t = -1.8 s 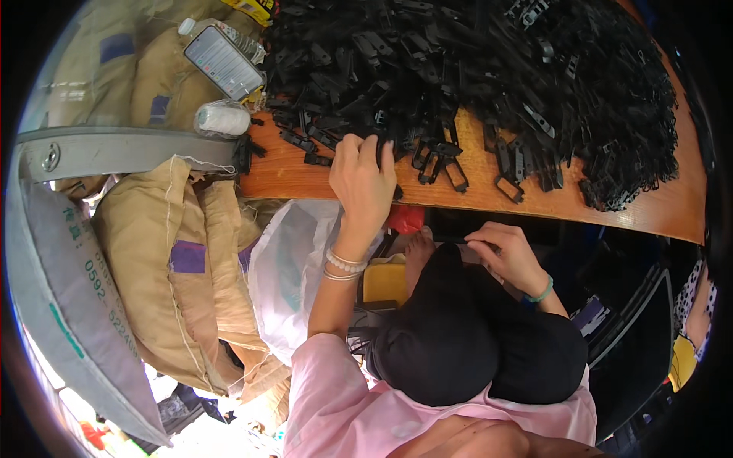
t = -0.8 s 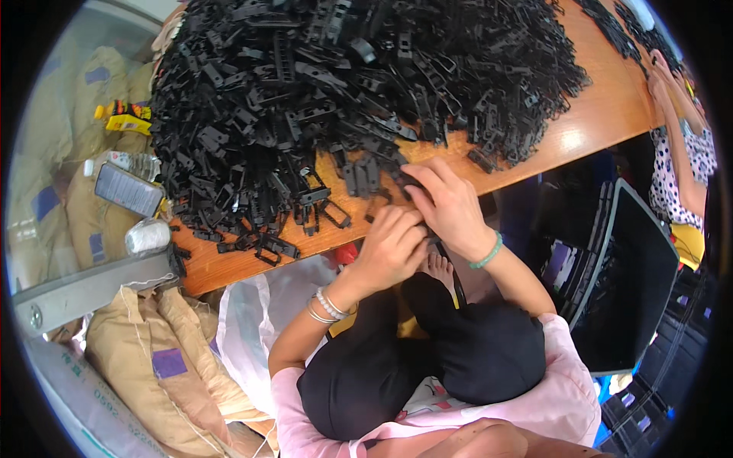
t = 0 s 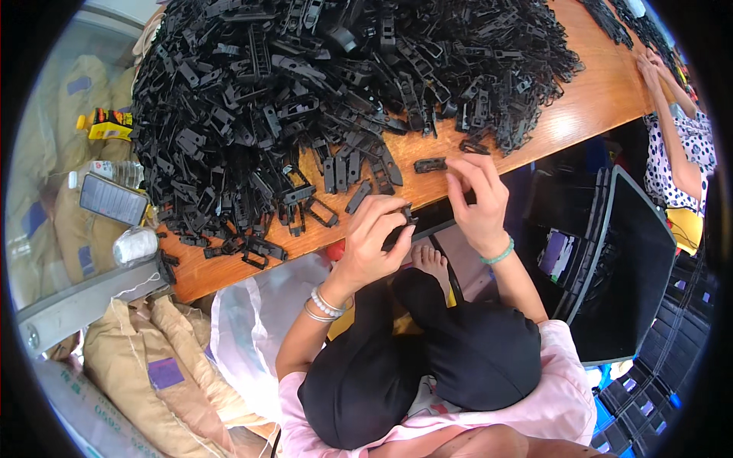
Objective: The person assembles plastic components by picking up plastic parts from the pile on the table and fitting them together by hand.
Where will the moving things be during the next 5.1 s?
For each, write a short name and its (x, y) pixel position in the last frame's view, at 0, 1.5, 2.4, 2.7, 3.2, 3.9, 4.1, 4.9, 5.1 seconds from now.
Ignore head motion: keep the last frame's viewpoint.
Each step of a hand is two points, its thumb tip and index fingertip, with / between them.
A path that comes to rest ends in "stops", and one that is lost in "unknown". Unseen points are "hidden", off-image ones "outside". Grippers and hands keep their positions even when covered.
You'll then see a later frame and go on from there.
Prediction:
black rectangular plastic frame: (400, 223) (399, 217) (420, 210) (431, 202) (427, 199) (418, 201) (418, 202) (413, 218) (410, 223)
black plastic latch cover: hidden hidden hidden hidden hidden (394, 190) (395, 192) (394, 212) (392, 223)
left hand: (407, 225)/(401, 220) (378, 211)/(392, 180) (398, 219)/(399, 198) (347, 136)/(354, 126) (348, 124)/(348, 119) (373, 179)/(388, 209) (369, 174)/(385, 212) (411, 217)/(411, 214) (407, 239)/(410, 228)
right hand: (449, 175)/(452, 161) (431, 212)/(422, 204) (427, 219)/(424, 219) (440, 205)/(434, 204) (436, 202)/(429, 197) (431, 206)/(421, 196) (432, 207)/(422, 197) (427, 227)/(431, 210) (424, 235)/(417, 210)

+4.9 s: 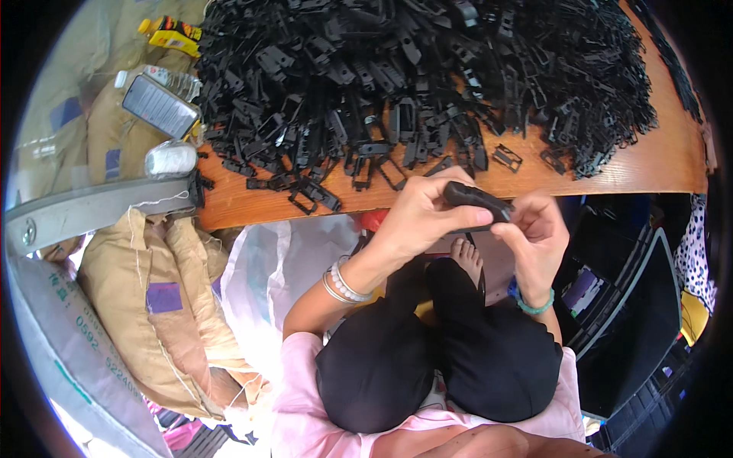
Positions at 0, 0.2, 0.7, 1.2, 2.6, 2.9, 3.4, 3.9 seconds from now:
black rectangular plastic frame: (483, 207) (479, 211) (415, 218) (409, 194) (447, 243) hidden hidden hidden
black rectangular plastic frame: (391, 173) (391, 173) (391, 173) (391, 173) (391, 173) (391, 173) (412, 201) (444, 212)
small black plastic insert: (507, 158) (507, 158) (507, 158) (507, 158) (507, 158) (507, 158) (507, 166) (450, 211)
black plastic latch cover: (467, 196) (462, 205) (401, 217) (395, 192) (441, 245) hidden hidden hidden
long black plastic latch base: hidden hidden hidden (391, 102) (422, 241) hidden hidden hidden
left hand: (485, 205)/(483, 202) (476, 225)/(479, 216) (365, 113)/(374, 101) (388, 108)/(388, 95) (418, 250)/(417, 223) (369, 195)/(366, 187) (409, 219)/(403, 188) (441, 232)/(438, 171)
right hand: (493, 221)/(502, 206) (487, 227)/(489, 201) (430, 226)/(422, 208) (420, 206)/(419, 187) (472, 245)/(463, 222) (490, 219)/(488, 212) (509, 188)/(513, 181) (476, 230)/(474, 208)

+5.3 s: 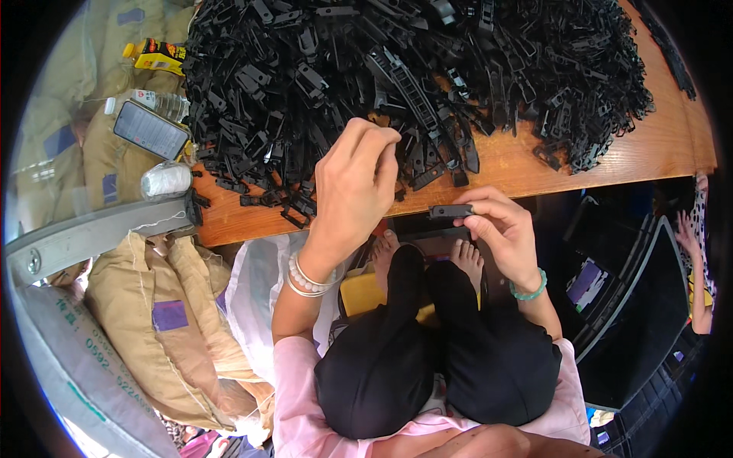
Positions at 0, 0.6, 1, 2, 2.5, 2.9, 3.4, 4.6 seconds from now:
black rectangular plastic frame: (450, 212) (466, 201) (505, 182) (476, 206) (440, 212) (474, 210) (468, 235) hidden
black plastic latch cover: hidden hidden (488, 111) (460, 202) (426, 215) (460, 209) (456, 236) hidden
long black plastic latch base: hidden hidden hidden hidden hidden (450, 188) (457, 219) hidden
left hand: (389, 146)/(393, 140) (474, 130)/(480, 123) (475, 120)/(486, 108) (486, 221)/(486, 203) (398, 105)/(423, 91) (413, 200)/(440, 172) (448, 248)/(456, 204) (278, 203)/(273, 196)
right hand: (466, 219)/(458, 211) (481, 205)/(475, 203) (516, 196)/(507, 188) (492, 215)/(498, 198) (456, 222)/(452, 208) (486, 221)/(486, 197) (478, 231)/(474, 205) (460, 236)/(457, 219)

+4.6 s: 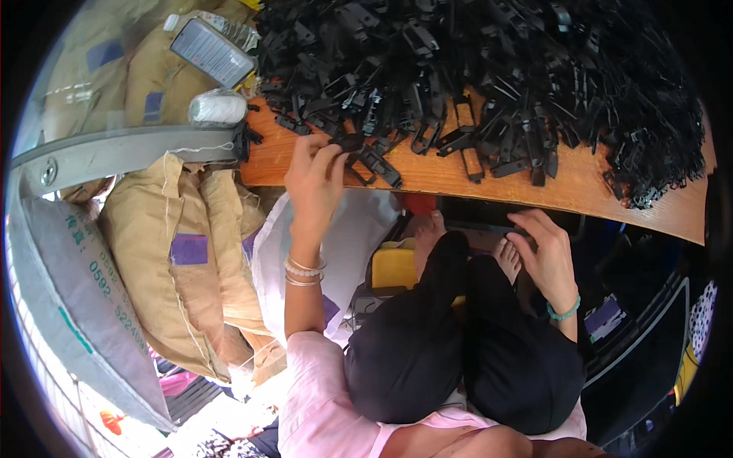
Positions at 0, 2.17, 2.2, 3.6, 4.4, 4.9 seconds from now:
black rectangular plastic frame: (360, 171) (360, 171) (358, 167) (346, 159) stops
black plastic latch piece: (347, 143) (522, 223) (521, 223) (525, 209) (549, 223) (529, 219)
black plastic latch cover: hidden hidden hidden (510, 168) (516, 196) (511, 207)
left hand: (339, 155)/(335, 147) (367, 184)/(368, 178) (364, 183)/(364, 176) (507, 181)/(514, 166) (489, 198)/(492, 195) (523, 228)/(522, 209)
right hand: (513, 235)/(515, 218) (535, 234)/(537, 221) (534, 234)/(536, 221) (538, 218)/(538, 212) (559, 227)/(558, 218) (534, 236)/(538, 223)

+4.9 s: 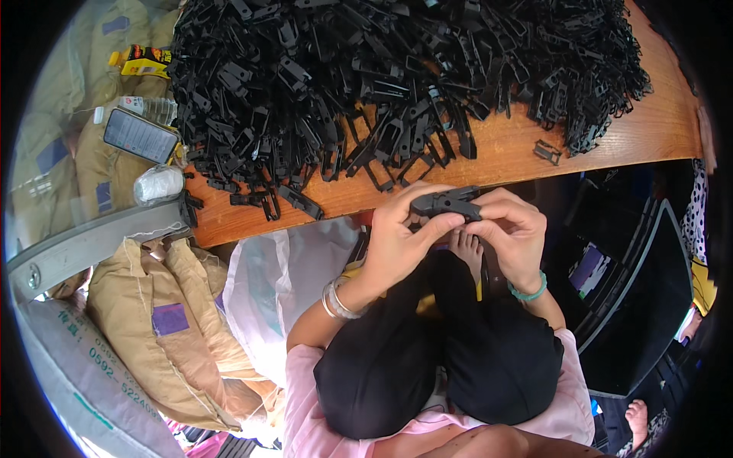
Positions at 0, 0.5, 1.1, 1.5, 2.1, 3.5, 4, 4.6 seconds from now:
black plastic latch piece: (460, 207) (450, 223) (433, 240) (436, 230) (448, 230) hidden hidden hidden
black plastic latch cover: (438, 202) (434, 227) (416, 247) (421, 235) (435, 233) hidden hidden hidden
long black plastic latch base: (301, 202) (301, 202) (351, 223) (424, 211) (429, 233) hidden hidden hidden
black rectangular plastic frame: (413, 171) (413, 171) (413, 171) (413, 171) (413, 171) hidden hidden (447, 188)
small black plastic insert: (547, 151) (547, 151) (547, 151) (547, 151) (547, 151) (547, 151) (547, 151) (496, 181)
left hand: (455, 218)/(451, 199) (401, 240)/(405, 227) (355, 222)/(338, 201) (429, 246)/(423, 203) (437, 245)/(438, 213) (429, 182)/(417, 154) (448, 147)/(451, 133) (465, 203)/(456, 164)
right hand: (470, 222)/(471, 208) (462, 229)/(456, 212) (447, 242)/(438, 226) (450, 236)/(447, 212) (464, 233)/(460, 212) (477, 132)/(476, 112) (493, 180)/(496, 171) (497, 197)/(506, 187)

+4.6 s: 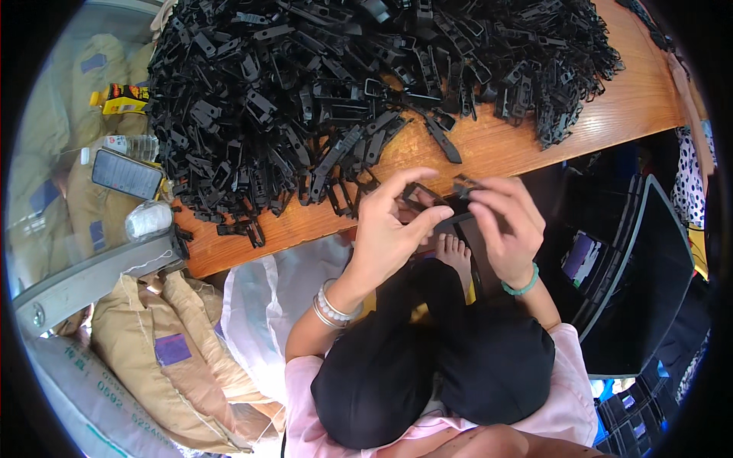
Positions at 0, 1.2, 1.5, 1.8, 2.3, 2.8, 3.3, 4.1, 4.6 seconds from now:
black rectangular plastic frame: (421, 199) (462, 192) (457, 203) (459, 211) (459, 186) (462, 173) (463, 169) (464, 206) (458, 228)
black plastic latch cover: (443, 142) (447, 185) (437, 201) (440, 209) (439, 185) (446, 171) (446, 168) (447, 210) (446, 233)
long black plastic latch base: hidden hidden hidden hidden hidden hidden hidden (450, 179) (452, 222)
left hand: (441, 211)/(428, 174) (427, 179)/(441, 184) (455, 212)/(456, 200) (461, 223)/(460, 216) (432, 95)/(438, 76) (431, 107)/(441, 88) (412, 64)/(415, 59) (431, 186)/(438, 165) (448, 248)/(450, 212)
right hand: (473, 201)/(480, 190) (476, 199)/(473, 188) (464, 218)/(469, 204) (462, 224)/(464, 197) (465, 193)/(467, 174) (472, 181)/(475, 166) (471, 178)/(474, 159) (471, 213)/(472, 191) (472, 232)/(465, 202)

